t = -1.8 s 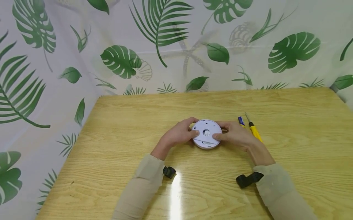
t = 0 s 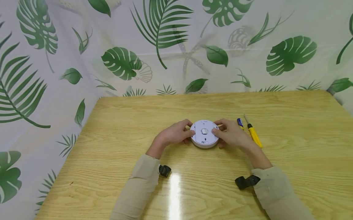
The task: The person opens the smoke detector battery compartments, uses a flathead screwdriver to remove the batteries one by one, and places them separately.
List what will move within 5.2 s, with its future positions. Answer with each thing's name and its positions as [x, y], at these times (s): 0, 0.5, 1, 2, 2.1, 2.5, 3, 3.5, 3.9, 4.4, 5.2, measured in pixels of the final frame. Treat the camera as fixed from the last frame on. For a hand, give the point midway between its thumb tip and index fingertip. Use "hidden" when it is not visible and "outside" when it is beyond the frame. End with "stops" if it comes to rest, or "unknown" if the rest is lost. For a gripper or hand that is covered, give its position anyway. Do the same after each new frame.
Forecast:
right hand: [215, 126] [215, 126] [215, 126] [216, 129] [215, 130] [215, 134] [212, 133] [212, 133] [211, 132] [213, 132] [216, 129]

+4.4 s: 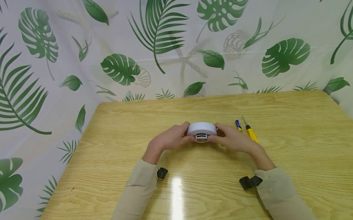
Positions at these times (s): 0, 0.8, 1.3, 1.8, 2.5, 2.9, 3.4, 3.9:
left hand: [197, 134] [197, 131] [196, 124] [197, 123] [197, 131] [197, 132] [198, 134] unknown
right hand: [211, 134] [214, 131] [214, 127] [213, 121] [209, 131] [209, 132] [209, 134] unknown

